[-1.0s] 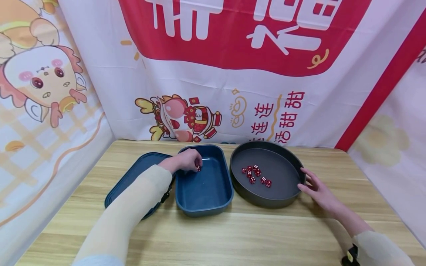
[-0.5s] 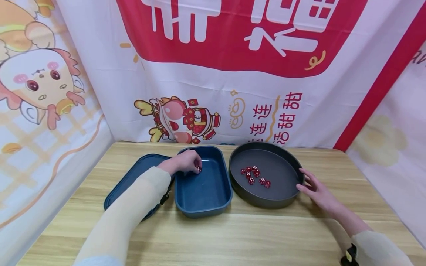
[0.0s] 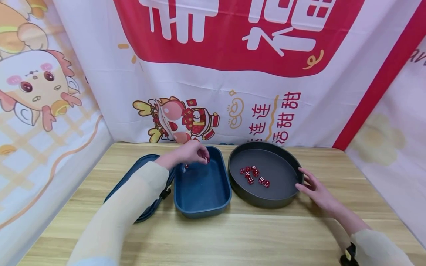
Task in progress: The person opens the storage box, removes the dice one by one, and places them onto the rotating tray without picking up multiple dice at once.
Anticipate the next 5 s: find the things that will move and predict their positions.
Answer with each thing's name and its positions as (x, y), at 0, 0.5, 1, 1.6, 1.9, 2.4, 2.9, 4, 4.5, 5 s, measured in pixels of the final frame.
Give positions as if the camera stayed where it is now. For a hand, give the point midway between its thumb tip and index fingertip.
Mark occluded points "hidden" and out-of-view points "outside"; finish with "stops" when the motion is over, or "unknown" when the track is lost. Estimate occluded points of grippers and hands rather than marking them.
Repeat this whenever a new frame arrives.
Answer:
red die with white pips: (207, 160) (227, 153) (238, 151) (245, 161) (245, 163) stops
left hand: (206, 161) (225, 154) (236, 152) (242, 161) (243, 162) (242, 159) (227, 161) (193, 162) (195, 164) (196, 165)

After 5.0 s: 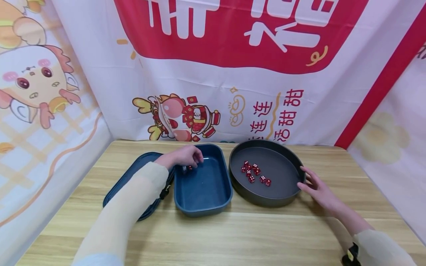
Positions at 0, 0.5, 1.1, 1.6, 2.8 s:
red die with white pips: (190, 168) (191, 168) (193, 168) (194, 169) (238, 166)
left hand: (196, 163) (191, 166) (190, 169) (192, 170) (236, 166)

